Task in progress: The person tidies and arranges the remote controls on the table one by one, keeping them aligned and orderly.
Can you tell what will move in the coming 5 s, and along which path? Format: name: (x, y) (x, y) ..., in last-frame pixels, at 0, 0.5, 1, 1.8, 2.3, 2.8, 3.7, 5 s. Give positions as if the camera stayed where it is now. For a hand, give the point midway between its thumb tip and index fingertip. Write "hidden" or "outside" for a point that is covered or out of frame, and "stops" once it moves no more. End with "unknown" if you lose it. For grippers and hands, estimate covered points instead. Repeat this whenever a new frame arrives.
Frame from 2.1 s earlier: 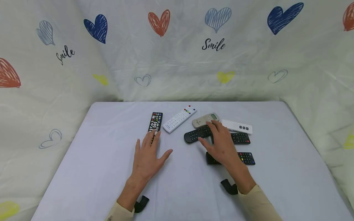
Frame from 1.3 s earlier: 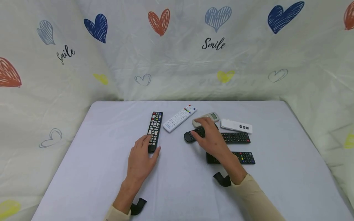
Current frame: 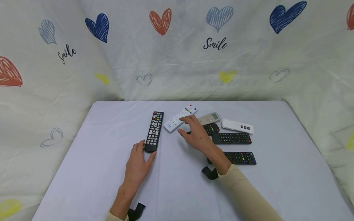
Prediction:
right hand: (183, 125) (181, 122) (180, 120) (175, 117) (172, 117) (170, 116) (167, 114) (161, 118)

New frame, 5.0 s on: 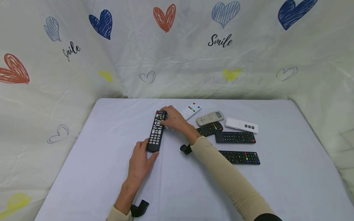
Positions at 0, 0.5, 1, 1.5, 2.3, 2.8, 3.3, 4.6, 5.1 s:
black remote with white buttons: (157, 131) (156, 131) (153, 132) (150, 134) (146, 137) (143, 139) (138, 140) (132, 143) (130, 143)
left hand: (157, 146) (156, 148) (154, 149) (151, 151) (147, 154) (143, 157) (138, 158) (131, 161) (130, 161)
right hand: (164, 116) (163, 117) (161, 117) (157, 118) (154, 122) (151, 124) (147, 125) (139, 129) (139, 129)

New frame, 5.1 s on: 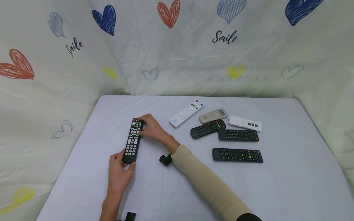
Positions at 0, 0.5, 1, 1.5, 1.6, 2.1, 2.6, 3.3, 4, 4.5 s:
left hand: (133, 158) (133, 157) (137, 151) (155, 150) (158, 149) (165, 147) (169, 144) (172, 139) (175, 133) (175, 130)
right hand: (142, 126) (142, 126) (149, 119) (159, 114) (162, 113) (173, 109) (185, 108) (194, 106) (200, 106) (202, 106)

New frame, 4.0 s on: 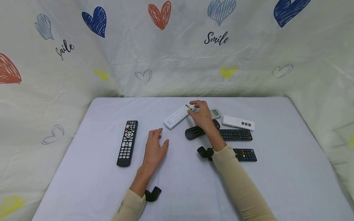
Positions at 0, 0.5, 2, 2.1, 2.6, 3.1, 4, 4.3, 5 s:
white remote with colored buttons: (181, 115) (181, 115) (181, 115) (181, 115) (180, 117) (179, 118) (178, 119) (178, 120) (177, 123)
left hand: (170, 135) (170, 132) (172, 126) (172, 126) (173, 128) (173, 128) (174, 131) (174, 132) (175, 136)

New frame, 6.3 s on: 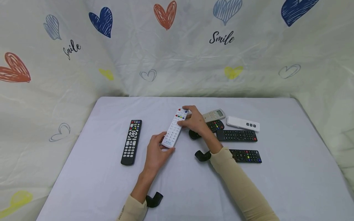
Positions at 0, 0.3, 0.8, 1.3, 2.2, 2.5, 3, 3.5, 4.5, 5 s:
white remote with colored buttons: (175, 128) (173, 128) (170, 130) (168, 132) (164, 133) (163, 133) (160, 134) (158, 135) (155, 136) (154, 136)
left hand: (175, 141) (173, 142) (171, 144) (169, 146) (165, 147) (165, 148) (162, 149) (161, 150) (158, 151) (158, 152)
right hand: (186, 115) (184, 116) (181, 117) (178, 118) (173, 119) (172, 119) (169, 120) (166, 120) (163, 122) (161, 122)

